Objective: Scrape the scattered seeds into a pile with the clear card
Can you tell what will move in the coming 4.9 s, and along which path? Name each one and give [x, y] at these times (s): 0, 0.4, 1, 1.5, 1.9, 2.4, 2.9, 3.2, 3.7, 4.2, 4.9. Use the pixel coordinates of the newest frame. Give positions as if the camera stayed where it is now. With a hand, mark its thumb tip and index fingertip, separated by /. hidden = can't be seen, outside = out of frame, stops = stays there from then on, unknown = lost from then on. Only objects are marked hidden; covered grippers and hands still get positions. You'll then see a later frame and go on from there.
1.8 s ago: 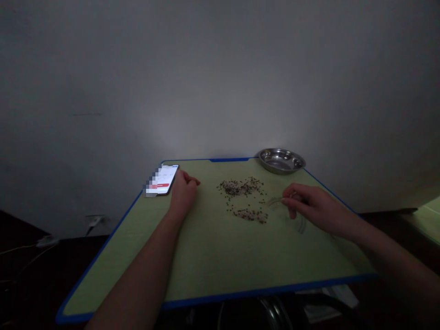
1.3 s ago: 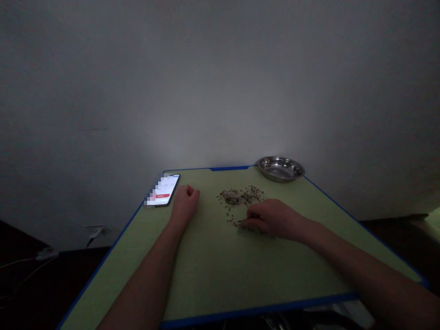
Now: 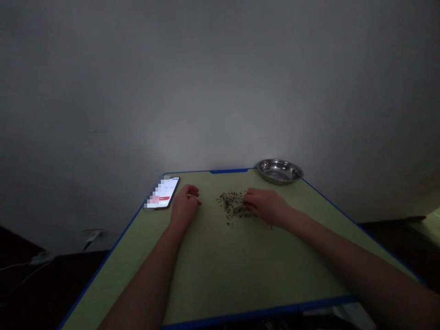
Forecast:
clear plastic card: [247, 207] [258, 203] [257, 220] [261, 230] [282, 229] [275, 239] [266, 251] [259, 234] [259, 243] [252, 219] [261, 218]
pile of small seeds: [235, 205] [243, 208] [241, 209] [244, 211] [248, 216] [247, 216] [246, 213] [242, 210] [242, 207] [238, 208] [242, 207]
right hand: [249, 204]/[245, 207] [263, 199]/[259, 200] [261, 217]/[258, 220] [265, 228]/[262, 232] [281, 223]/[279, 227] [271, 234]/[268, 238] [263, 242]/[258, 246] [252, 226]/[251, 230] [254, 234]/[253, 239] [247, 212]/[246, 216] [255, 212]/[253, 216]

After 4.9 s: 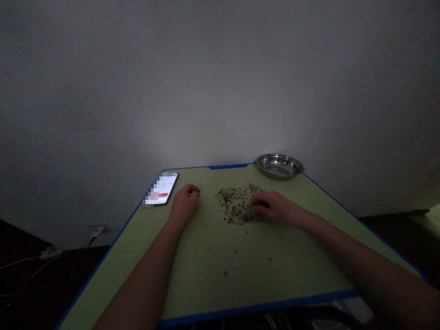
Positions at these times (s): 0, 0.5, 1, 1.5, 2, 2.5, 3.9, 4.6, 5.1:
clear plastic card: [260, 214] [267, 230] [259, 224] [245, 213] [235, 215] [229, 201] [228, 207] [249, 209] [243, 203]
pile of small seeds: [240, 204] [240, 203] [237, 204] [232, 201] [233, 197] [232, 207] [258, 198] [239, 202] [244, 204]
right hand: [254, 208]/[252, 212] [262, 222]/[261, 227] [251, 215]/[250, 219] [242, 206]/[241, 210] [231, 208]/[230, 212] [223, 194]/[224, 196] [221, 197]/[217, 195] [245, 204]/[242, 208] [235, 199]/[235, 201]

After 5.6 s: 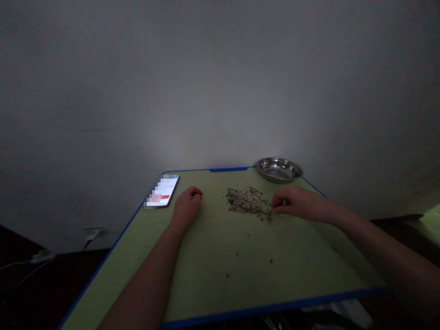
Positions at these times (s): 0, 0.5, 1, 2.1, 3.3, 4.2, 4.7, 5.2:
clear plastic card: [281, 214] [261, 207] [271, 204] [244, 233] [260, 265] [282, 257] [268, 279] [259, 292]
right hand: [274, 210]/[275, 211] [256, 205]/[255, 206] [262, 201]/[263, 200] [234, 226]/[237, 225] [248, 258]/[251, 256] [268, 246]/[272, 250] [258, 262]/[262, 267] [244, 285]/[244, 284]

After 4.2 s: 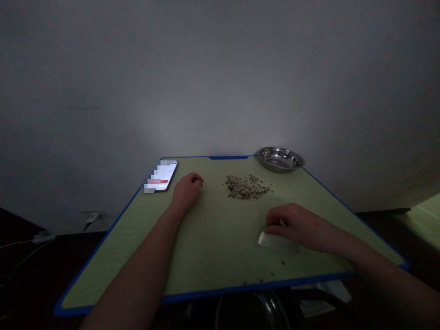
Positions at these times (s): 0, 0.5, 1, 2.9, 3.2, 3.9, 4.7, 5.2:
clear plastic card: [278, 240] [263, 260] [254, 270] hidden hidden hidden [274, 180] [272, 187]
round steel bowl: [253, 314] [253, 314] [253, 314] hidden outside [255, 316] stops
right hand: [265, 230]/[269, 234] [254, 245]/[257, 249] [240, 265]/[240, 263] unknown

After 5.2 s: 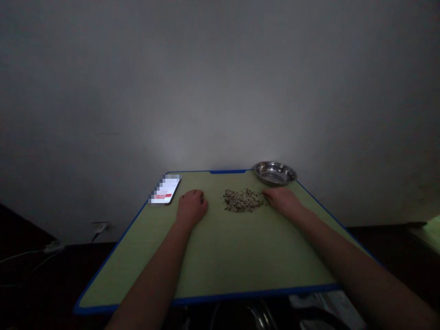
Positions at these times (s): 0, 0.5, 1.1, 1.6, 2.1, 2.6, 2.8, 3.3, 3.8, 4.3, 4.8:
clear plastic card: [269, 201] [273, 212] [278, 212] [267, 207] [268, 216] [285, 215] [272, 218] [249, 228] [282, 233] [283, 248] [270, 248]
pile of small seeds: [243, 200] [241, 201] [243, 201] [242, 201] [242, 203] [243, 204] [243, 205] [240, 209] stops
right hand: [266, 195]/[263, 195] [276, 209]/[269, 210] [279, 209]/[273, 207] [266, 203]/[259, 200] [267, 212]/[260, 211] [281, 208]/[277, 208] [267, 210]/[264, 211] [248, 221]/[242, 220] [275, 224]/[270, 224] [277, 241]/[270, 241] [263, 240]/[257, 238]

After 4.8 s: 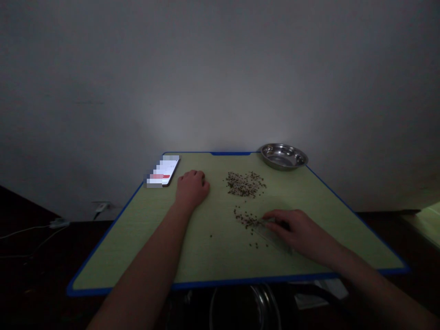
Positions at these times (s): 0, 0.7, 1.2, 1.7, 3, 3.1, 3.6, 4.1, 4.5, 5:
clear plastic card: [274, 232] [268, 231] [266, 230] [266, 234] [219, 228] [211, 229] [219, 249] [237, 254] [216, 266] [236, 262]
right hand: [267, 224]/[260, 222] [263, 222]/[255, 221] [260, 221]/[253, 219] [259, 225]/[251, 221] [216, 220]/[215, 221] [209, 222]/[209, 223] [214, 243]/[208, 242] [231, 246]/[227, 245] [212, 254]/[209, 254] [232, 253]/[227, 255]

